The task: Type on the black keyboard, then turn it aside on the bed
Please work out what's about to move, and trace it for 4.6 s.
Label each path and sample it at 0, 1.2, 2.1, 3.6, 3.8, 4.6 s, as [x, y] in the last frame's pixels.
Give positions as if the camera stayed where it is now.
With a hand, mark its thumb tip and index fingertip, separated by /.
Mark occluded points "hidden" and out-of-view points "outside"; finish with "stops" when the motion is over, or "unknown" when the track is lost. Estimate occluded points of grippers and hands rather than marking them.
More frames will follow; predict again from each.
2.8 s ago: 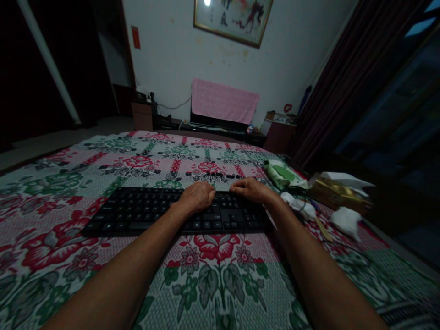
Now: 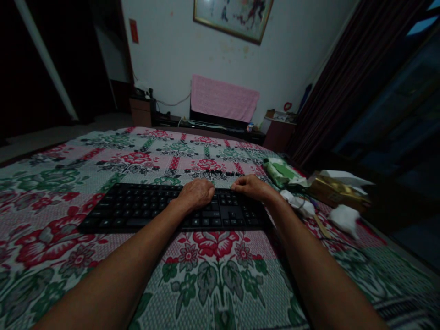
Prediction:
black keycap: [231, 189] [231, 190] [232, 189] [222, 184] stops
left hand: [213, 189]/[210, 195] [214, 188]/[210, 195] [213, 189]/[209, 196] [220, 186]/[222, 187] [219, 186]/[222, 188] [221, 183]/[220, 187]
right hand: [233, 189]/[235, 193] [233, 190]/[235, 193] [234, 189]/[235, 192] [227, 185]/[226, 186] [227, 185]/[226, 186] [225, 183]/[222, 184]

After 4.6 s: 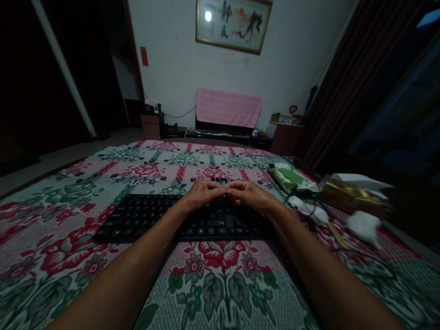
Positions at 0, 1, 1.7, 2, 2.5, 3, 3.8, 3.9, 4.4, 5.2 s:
black keyboard: [187, 218] [187, 218] [187, 218] [187, 218] [187, 218] [187, 218] [187, 218] [187, 218] [186, 220] [175, 225]
black keycap: [225, 192] [225, 188] [237, 197] [237, 198] [238, 199] [238, 200] [237, 201] [238, 201] [238, 200] [236, 205]
left hand: [225, 191]/[224, 196] [221, 190]/[222, 195] [221, 193]/[222, 194] [223, 196]/[227, 195] [229, 204]/[239, 201] [230, 204]/[238, 201] [229, 205]/[240, 200] [229, 204]/[240, 200] [230, 201]/[233, 198] [226, 203]/[220, 209]
right hand: [229, 192]/[226, 192] [233, 191]/[227, 188] [241, 200]/[238, 198] [241, 201]/[237, 199] [241, 201]/[238, 199] [241, 201]/[238, 200] [242, 201]/[240, 201] [242, 201]/[240, 200] [243, 201]/[241, 202] [241, 208]/[237, 208]

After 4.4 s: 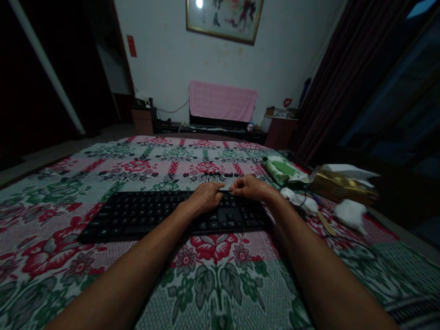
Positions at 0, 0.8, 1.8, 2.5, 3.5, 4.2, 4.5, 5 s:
black keyboard: [175, 214] [164, 220] [162, 220] [158, 219] [165, 218] stops
black keycap: hidden [234, 174] [234, 174] [234, 174] [236, 175] [220, 181] [219, 184] [218, 185]
left hand: [222, 194]/[226, 191] [218, 196]/[213, 202] [217, 194]/[212, 199] [219, 193]/[212, 198] [216, 193]/[212, 199] [217, 185]/[218, 186] [216, 185]/[216, 189] [216, 185]/[215, 190]
right hand: [235, 194]/[233, 195] [233, 200]/[229, 201] [232, 198]/[230, 199] [230, 196]/[231, 199] [238, 176]/[238, 171] [225, 186]/[222, 182] [224, 188]/[219, 184] [224, 189]/[218, 184]

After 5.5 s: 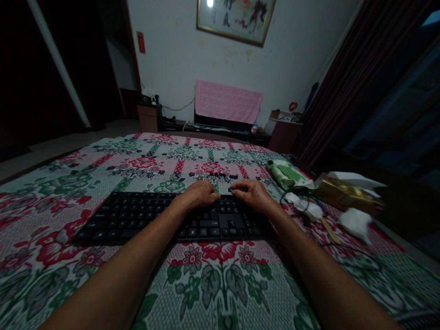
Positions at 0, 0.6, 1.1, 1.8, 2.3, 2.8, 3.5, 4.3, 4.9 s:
black keycap: [230, 190] [224, 196] [225, 197] [227, 199] hidden hidden hidden hidden hidden
black keycap: [236, 177] [236, 177] [236, 177] [236, 177] [236, 177] [236, 176] [222, 183] [221, 185] [219, 187]
left hand: [218, 196]/[214, 201] [219, 195]/[214, 200] [222, 195]/[213, 201] [225, 198]/[213, 201] [223, 193]/[214, 199] [215, 188]/[212, 194] [218, 187]/[219, 187] [218, 186]/[218, 190] [217, 186]/[215, 191]
right hand: [235, 192]/[231, 189] [231, 197]/[228, 195] [230, 199]/[227, 197] [230, 198]/[227, 199] [240, 184]/[237, 182] [238, 178]/[237, 176] [225, 187]/[222, 183] [224, 189]/[221, 184] [225, 189]/[221, 186]

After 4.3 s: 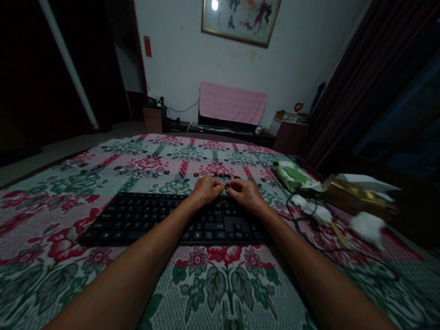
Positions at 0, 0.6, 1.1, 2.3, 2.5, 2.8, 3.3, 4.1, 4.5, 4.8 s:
black keycap: [226, 186] [224, 188] [225, 188] [227, 197] stops
left hand: [223, 187]/[222, 192] [222, 187]/[220, 192] [221, 189]/[221, 193] [223, 196]/[222, 200] stops
right hand: [229, 190]/[226, 185] [230, 190]/[226, 187] [230, 190]/[225, 185] [232, 199]/[229, 196] [232, 199]/[229, 197] [231, 199]/[229, 197] [231, 200]/[228, 199] stops

